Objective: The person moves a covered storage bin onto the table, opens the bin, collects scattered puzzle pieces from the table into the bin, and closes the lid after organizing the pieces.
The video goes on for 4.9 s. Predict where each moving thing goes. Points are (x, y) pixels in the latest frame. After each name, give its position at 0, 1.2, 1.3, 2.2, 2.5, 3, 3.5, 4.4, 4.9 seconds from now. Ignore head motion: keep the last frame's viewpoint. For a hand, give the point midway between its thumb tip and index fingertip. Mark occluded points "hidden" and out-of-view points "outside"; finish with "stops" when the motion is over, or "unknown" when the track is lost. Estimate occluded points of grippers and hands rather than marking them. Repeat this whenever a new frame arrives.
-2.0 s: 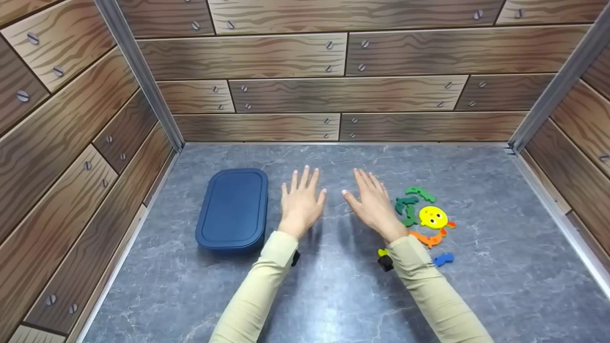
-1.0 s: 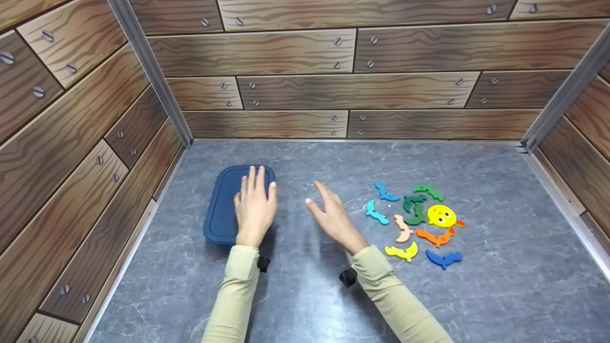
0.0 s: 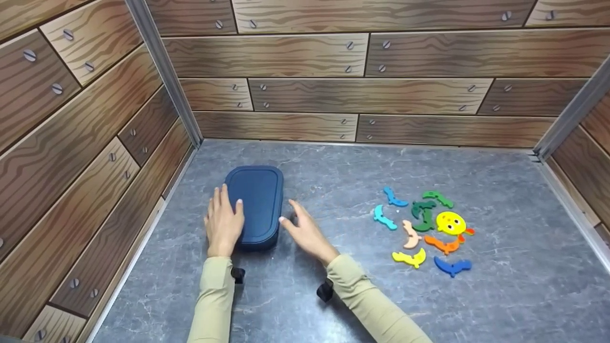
blue bin lid: (250, 203) (249, 203) (249, 203) (253, 204) (256, 205) (257, 206) (259, 206) (272, 209) (278, 210)
blue storage bin: (251, 212) (250, 211) (250, 211) (254, 212) (257, 212) (258, 213) (260, 213) (273, 215) (279, 216)
left hand: (244, 196) (230, 212) (230, 212) (234, 214) (236, 215) (236, 215) (238, 216) (250, 218) (256, 220)
right hand: (295, 211) (285, 216) (286, 216) (290, 217) (293, 218) (294, 218) (297, 219) (309, 223) (316, 224)

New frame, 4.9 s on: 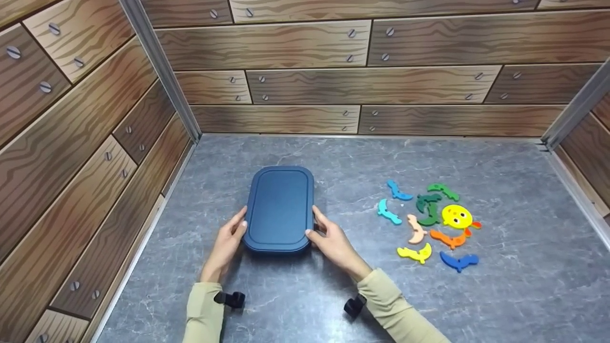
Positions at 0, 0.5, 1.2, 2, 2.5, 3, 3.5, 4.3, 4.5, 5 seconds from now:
blue bin lid: (280, 208) (287, 208) (299, 211) (307, 211) (311, 212) (315, 212) (322, 213) (330, 214) (333, 214) (337, 215)
blue storage bin: (281, 214) (288, 215) (299, 216) (307, 217) (311, 217) (315, 218) (322, 218) (330, 219) (333, 219) (337, 220)
left hand: (258, 217) (265, 219) (277, 220) (284, 222) (289, 223) (292, 223) (299, 224) (307, 225) (308, 225) (311, 226)
right hand: (320, 221) (328, 223) (339, 223) (347, 225) (352, 225) (356, 226) (363, 227) (371, 229) (373, 229) (377, 229)

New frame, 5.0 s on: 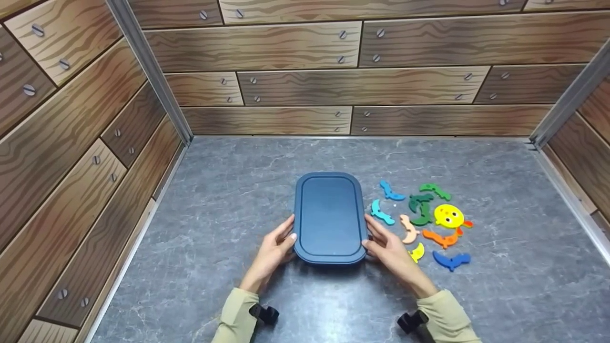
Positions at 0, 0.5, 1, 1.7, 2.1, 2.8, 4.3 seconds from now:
left hand: (305, 228) (305, 229) (310, 229) (313, 230) (313, 230) (322, 247) (324, 250)
right hand: (371, 230) (371, 230) (376, 231) (380, 231) (381, 231) (377, 248) (375, 249)

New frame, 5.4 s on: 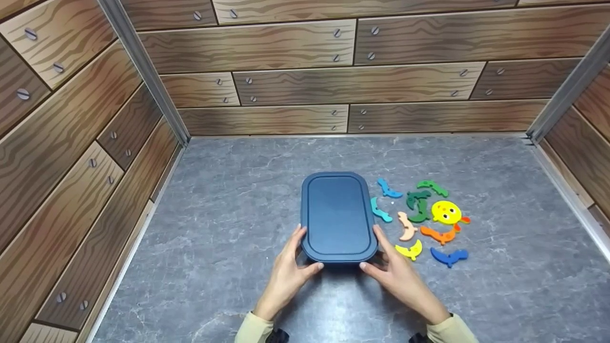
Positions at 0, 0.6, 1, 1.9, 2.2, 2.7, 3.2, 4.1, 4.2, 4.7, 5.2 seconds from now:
blue bin lid: (338, 215) (338, 216) (338, 216) (339, 215) (338, 214) (338, 213) (335, 212) (326, 205) (324, 205) (313, 203) (298, 205)
left hand: (323, 249) (321, 244) (314, 240) (315, 238) (314, 237) (313, 238) (311, 238) (298, 233) (297, 234) (287, 234) (273, 237)
right hand: (373, 245) (374, 242) (382, 241) (381, 240) (381, 238) (381, 238) (380, 237) (368, 236) (367, 235) (357, 235) (343, 236)

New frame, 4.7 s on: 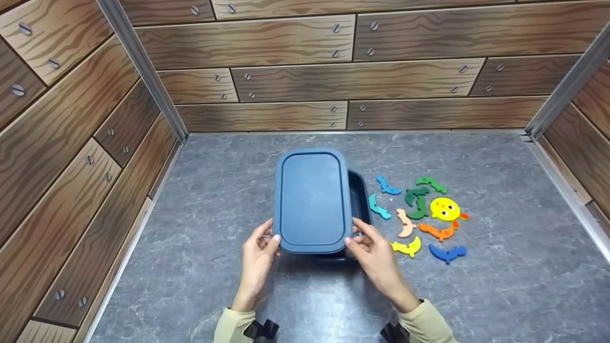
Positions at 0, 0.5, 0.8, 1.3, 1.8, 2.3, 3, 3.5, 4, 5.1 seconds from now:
blue bin lid: (312, 200) (297, 202) (286, 204) (271, 205) (256, 206) (251, 211) (252, 217) (257, 220) stops
left hand: (286, 231) (272, 234) (260, 236) (245, 237) (232, 239) (229, 242) (231, 243) (237, 244) (237, 244) (240, 250)
right hand: (356, 231) (342, 233) (330, 234) (316, 234) (301, 239) (292, 246) (286, 255) (290, 256) (291, 255) (290, 262)

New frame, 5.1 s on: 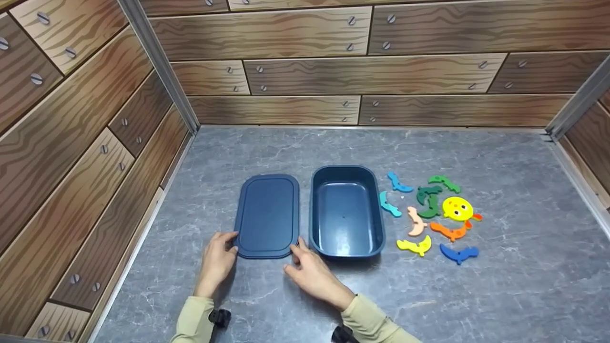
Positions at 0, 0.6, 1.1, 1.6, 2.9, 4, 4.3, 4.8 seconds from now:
left hand: (248, 242) (253, 237) (271, 228) (294, 222) (323, 215) (325, 217) unknown
right hand: (298, 256) (294, 254) (290, 253) (318, 239) (374, 228) (422, 230) (426, 231) (418, 247)

